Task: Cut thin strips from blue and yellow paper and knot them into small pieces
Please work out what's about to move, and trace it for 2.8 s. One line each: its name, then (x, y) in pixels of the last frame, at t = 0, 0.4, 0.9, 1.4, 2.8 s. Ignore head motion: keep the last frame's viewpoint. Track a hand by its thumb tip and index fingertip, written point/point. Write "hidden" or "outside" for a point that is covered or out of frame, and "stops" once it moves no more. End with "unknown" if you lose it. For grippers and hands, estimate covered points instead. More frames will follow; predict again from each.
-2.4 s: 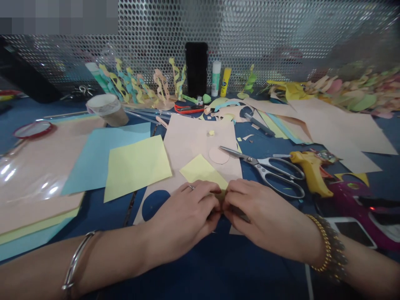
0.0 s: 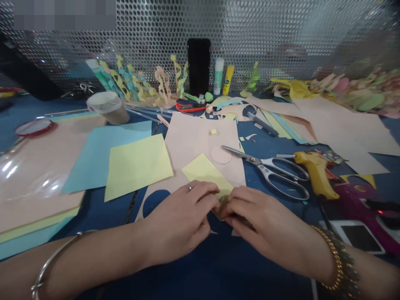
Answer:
left hand: (205, 216)/(216, 213) (208, 222)/(219, 228) (209, 220)/(221, 226) (219, 221)/(222, 223) (218, 220)/(220, 222)

